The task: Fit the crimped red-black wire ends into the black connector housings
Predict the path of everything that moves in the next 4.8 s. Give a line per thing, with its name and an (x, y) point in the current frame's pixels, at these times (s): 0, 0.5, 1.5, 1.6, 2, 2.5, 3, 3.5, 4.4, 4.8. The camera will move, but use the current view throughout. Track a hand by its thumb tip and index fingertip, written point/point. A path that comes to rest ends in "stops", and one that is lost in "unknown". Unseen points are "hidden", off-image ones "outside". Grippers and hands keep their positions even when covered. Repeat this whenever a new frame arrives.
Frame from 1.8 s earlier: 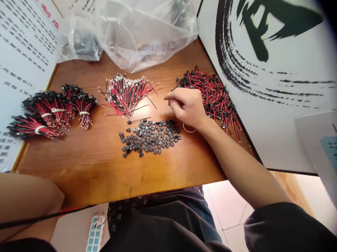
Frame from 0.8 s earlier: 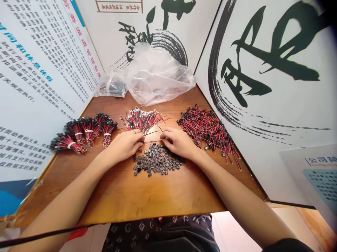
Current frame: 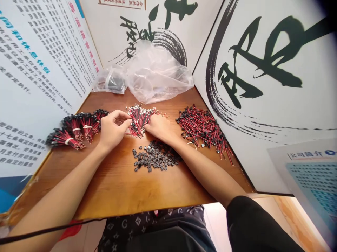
black crimped wire: hidden (123, 104) (152, 129) (152, 129) (152, 129) (155, 136) (152, 130) hidden hidden hidden
red crimped wire: hidden hidden (158, 135) (158, 135) (166, 130) (165, 137) (178, 131) (167, 138) stops
left hand: (132, 121)/(131, 120) (125, 114)/(121, 108) (150, 134)/(151, 136) (151, 133)/(150, 137) (148, 131)/(146, 132) (155, 137)/(155, 140) (151, 139)/(156, 137) (152, 143)/(154, 140) stops
right hand: (149, 124)/(150, 125) (159, 124)/(154, 122) (167, 133)/(166, 138) (174, 127)/(168, 134) (177, 128)/(167, 129) (158, 138)/(159, 137) (167, 132)/(166, 135) (163, 136)/(158, 139) (159, 141)/(155, 144) (160, 140)/(157, 143)

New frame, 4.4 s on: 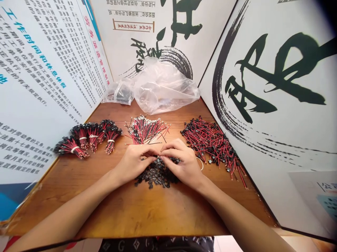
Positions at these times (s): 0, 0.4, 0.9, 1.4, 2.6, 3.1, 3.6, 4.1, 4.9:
red crimped wire: (168, 156) (168, 155) (170, 152) (170, 154) (160, 149) hidden hidden hidden hidden
black connector housing: hidden hidden (157, 154) (159, 155) (151, 147) hidden hidden hidden hidden
black crimped wire: hidden hidden (155, 143) (155, 143) (155, 143) (155, 143) (155, 143) (157, 146) (157, 150)
left hand: (156, 157)/(160, 156) (157, 158)/(159, 156) (158, 157)/(160, 153) (157, 158)/(161, 156) (154, 150)/(154, 146) (147, 145)/(150, 145) (138, 144)/(143, 143) (139, 154)/(146, 157) (143, 149)/(148, 148)
right hand: (162, 155)/(157, 159) (163, 154)/(159, 158) (164, 152)/(164, 155) (162, 155)/(163, 157) (166, 153)/(163, 155) (195, 137)/(193, 138) (166, 145)/(164, 145) (166, 144)/(163, 145) (167, 151)/(160, 150)

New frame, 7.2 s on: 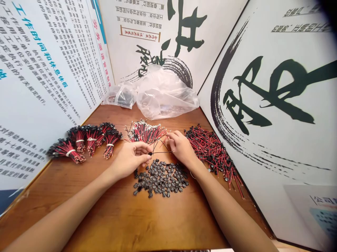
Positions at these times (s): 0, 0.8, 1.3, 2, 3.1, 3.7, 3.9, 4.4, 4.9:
black crimped wire: (162, 153) (161, 155) (162, 155) (160, 155) (163, 159) (162, 157) (162, 156) (163, 157) (163, 160)
right hand: (171, 139)/(166, 138) (167, 143)/(166, 145) (171, 145)/(168, 147) (161, 151)/(156, 147) (166, 147)/(170, 145) (166, 150)/(171, 149) (166, 151)/(170, 150) (160, 157)/(162, 155) (159, 155)/(160, 156)

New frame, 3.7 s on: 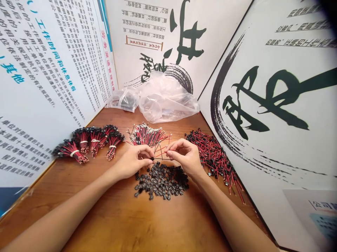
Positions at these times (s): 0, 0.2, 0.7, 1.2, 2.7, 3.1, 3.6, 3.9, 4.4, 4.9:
red crimped wire: (165, 152) (166, 152) (167, 154) (165, 152) (168, 158) (160, 149) hidden hidden hidden hidden
red crimped wire: hidden hidden hidden hidden hidden hidden hidden (160, 149) (169, 144) (168, 146)
left hand: (154, 162)/(154, 158) (155, 161)/(153, 158) (156, 160)/(155, 158) (159, 159)/(157, 159) (158, 160)/(153, 161) (154, 154)/(151, 153) unknown
right hand: (168, 152)/(173, 152) (168, 153)/(172, 153) (162, 158)/(164, 157) (160, 157)/(162, 158) (157, 160)/(158, 161) (164, 155)/(164, 157) (186, 141)/(184, 140) (166, 148)/(165, 149) (173, 147)/(170, 147) (163, 153)/(165, 151)

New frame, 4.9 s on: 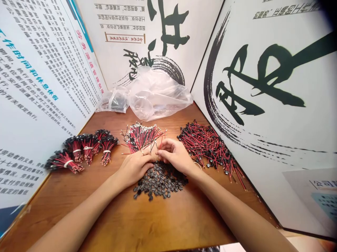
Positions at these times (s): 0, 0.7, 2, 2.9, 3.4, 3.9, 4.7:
red crimped wire: (161, 144) (161, 153) (161, 156) (164, 154) (164, 157) (152, 145) (153, 147)
black connector housing: hidden (152, 159) (149, 157) (148, 156) (150, 160) (141, 148) (142, 151)
left hand: (151, 163)/(157, 163) (153, 160)/(152, 158) (152, 160)/(152, 156) (151, 159)/(150, 155) (153, 162)/(150, 161) (146, 151)/(142, 149) (146, 152)/(143, 150)
right hand: (157, 152)/(159, 150) (154, 156)/(157, 155) (154, 156)/(156, 156) (155, 157)/(156, 158) (152, 159)/(155, 162) (166, 147)/(159, 147) (163, 150)/(159, 153)

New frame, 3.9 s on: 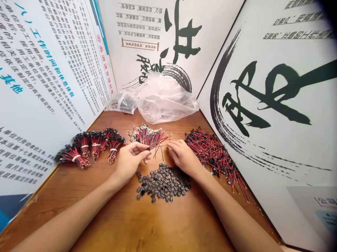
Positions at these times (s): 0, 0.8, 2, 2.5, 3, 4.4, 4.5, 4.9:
red crimped wire: (159, 146) (160, 149) (164, 152) (166, 152) (167, 153) (169, 160) (168, 159) (162, 155)
black connector housing: (148, 148) (149, 151) (154, 155) (155, 158) (156, 158) (158, 164) (158, 163) (155, 158)
black crimped wire: (162, 153) (165, 155) (168, 150) (167, 150) (167, 151) (167, 155) (166, 155) (163, 153)
left hand: (153, 152)/(149, 150) (153, 153)/(150, 151) (156, 158)/(154, 154) (157, 162)/(157, 158) (157, 161)/(156, 158) (158, 165)/(161, 164) (157, 165)/(161, 163) (155, 160)/(157, 158)
right hand: (172, 150)/(165, 149) (168, 153)/(164, 155) (162, 155)/(164, 154) (163, 154)/(166, 154) (162, 154)/(165, 154) (158, 160)/(164, 164) (158, 160)/(163, 163) (166, 151)/(170, 151)

